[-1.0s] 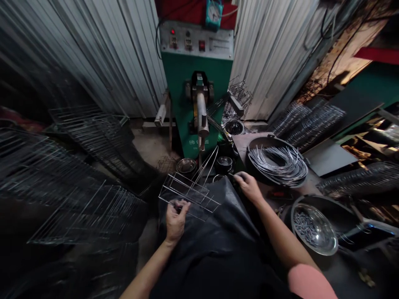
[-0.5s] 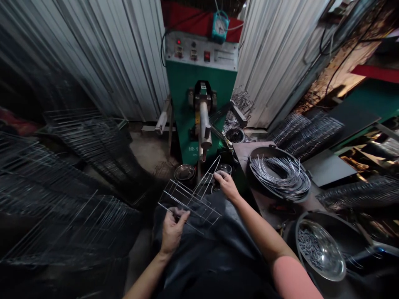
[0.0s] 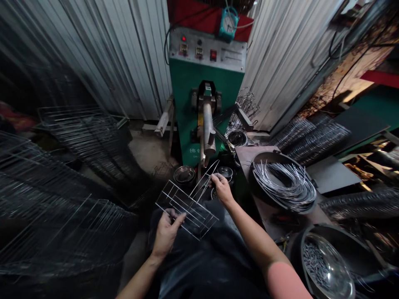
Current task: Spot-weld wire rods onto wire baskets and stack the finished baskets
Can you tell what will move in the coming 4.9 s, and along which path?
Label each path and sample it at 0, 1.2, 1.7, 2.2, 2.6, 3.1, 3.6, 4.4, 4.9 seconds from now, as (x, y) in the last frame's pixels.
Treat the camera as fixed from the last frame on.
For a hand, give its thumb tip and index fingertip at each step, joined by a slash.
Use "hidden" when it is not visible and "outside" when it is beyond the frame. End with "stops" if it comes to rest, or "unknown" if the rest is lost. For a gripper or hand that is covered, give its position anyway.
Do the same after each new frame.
wire basket with curved handle rods: (188, 208) (188, 197) (190, 199) (190, 205) (188, 205) (186, 201) (185, 196) (182, 201) (182, 221)
left hand: (184, 212)/(176, 215) (187, 199)/(178, 202) (190, 200)/(182, 202) (196, 191)/(186, 185) (205, 180)/(201, 179) (207, 179)/(201, 177) (205, 171)/(198, 170) (171, 203)/(158, 192) (171, 247)/(166, 225)
right hand: (212, 175)/(211, 181) (211, 167)/(211, 172) (212, 203)/(211, 211) (205, 209)/(202, 214) (204, 212)/(202, 218) (204, 208)/(200, 214) (203, 200)/(199, 206) (205, 206)/(201, 212) (215, 235)/(208, 235)

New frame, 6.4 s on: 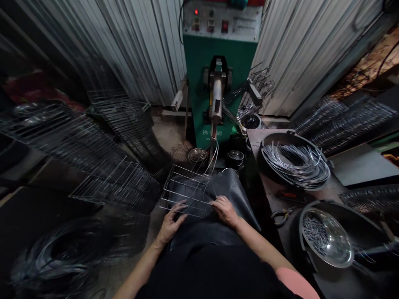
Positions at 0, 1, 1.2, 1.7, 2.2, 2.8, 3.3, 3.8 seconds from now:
wire basket with curved handle rods: (187, 191) (189, 184) (188, 192) (191, 196) (193, 199) (190, 199) (194, 195) (193, 186)
dark-handled pliers: (282, 215) (282, 215) (282, 215) (282, 215) (282, 215) (282, 215) (285, 212) (242, 175)
left hand: (187, 214)/(188, 208) (170, 203)/(171, 204) (164, 200)/(162, 189) (174, 205)/(170, 207) (173, 210)/(166, 212) (175, 206)/(170, 208) (184, 198)/(178, 204) (206, 191)/(196, 196)
right hand: (213, 208)/(207, 204) (215, 197)/(211, 197) (216, 205)/(210, 204) (218, 209)/(215, 209) (216, 213)/(215, 210) (279, 204)/(282, 202) (276, 210)/(282, 208) (249, 186)/(247, 166)

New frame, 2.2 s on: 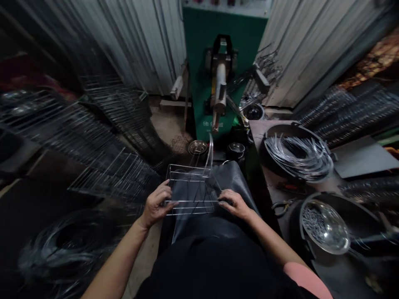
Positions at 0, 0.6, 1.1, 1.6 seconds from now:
wire basket with curved handle rods: (193, 190) (191, 190) (195, 187) (194, 177)
dark-handled pliers: (283, 206) (283, 206) (285, 200) (249, 165)
left hand: (174, 201)/(168, 204) (176, 198)/(171, 200) (186, 190)/(179, 196) (207, 183)/(198, 188)
right hand: (218, 204)/(216, 201) (277, 194)/(280, 192) (275, 199)/(281, 198) (251, 177)/(250, 157)

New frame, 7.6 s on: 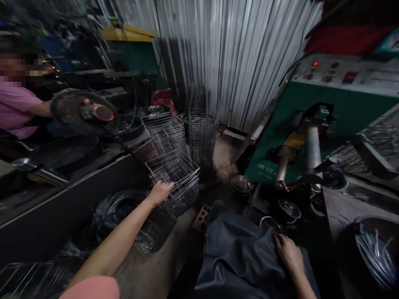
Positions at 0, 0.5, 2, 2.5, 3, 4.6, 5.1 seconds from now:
rectangular wire basket: (173, 171) (157, 157) hidden hidden (235, 204) (239, 200) (239, 198)
left hand: (169, 185)/(172, 185) (153, 169)/(156, 168) unknown
right hand: (276, 237)/(276, 236) (275, 235)/(275, 231) (313, 279)/(325, 263) (383, 272)/(379, 272) (396, 287)/(392, 286) unknown

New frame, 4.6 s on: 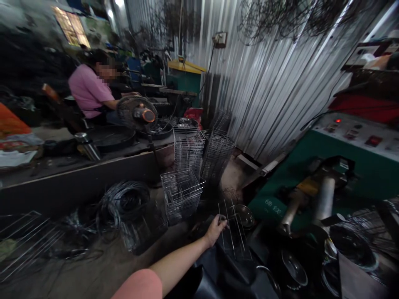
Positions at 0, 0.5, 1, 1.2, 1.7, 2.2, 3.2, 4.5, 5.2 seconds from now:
rectangular wire basket: (233, 230) (233, 227) (240, 223) (256, 213) (263, 239) (270, 243) (270, 243) (268, 245) (269, 250)
curved steel wire rod: hidden hidden hidden (321, 276) (292, 247) (295, 249) (296, 248) (295, 247) (312, 259)
left hand: (227, 220)/(225, 220) (230, 222)/(226, 223) (238, 217)/(233, 218) (254, 215)/(249, 211) (265, 233)/(259, 227) (272, 235)/(266, 229) (275, 236)/(268, 229) (277, 234)/(268, 227) (280, 237)/(269, 228)

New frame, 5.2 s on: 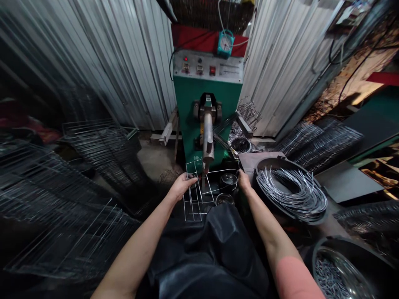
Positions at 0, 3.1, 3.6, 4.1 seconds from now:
curved steel wire rod: hidden (333, 194) (258, 177) (232, 185)
right hand: (240, 175)/(234, 174) (337, 198)/(330, 193) (270, 186)/(264, 186) (237, 185)/(235, 182)

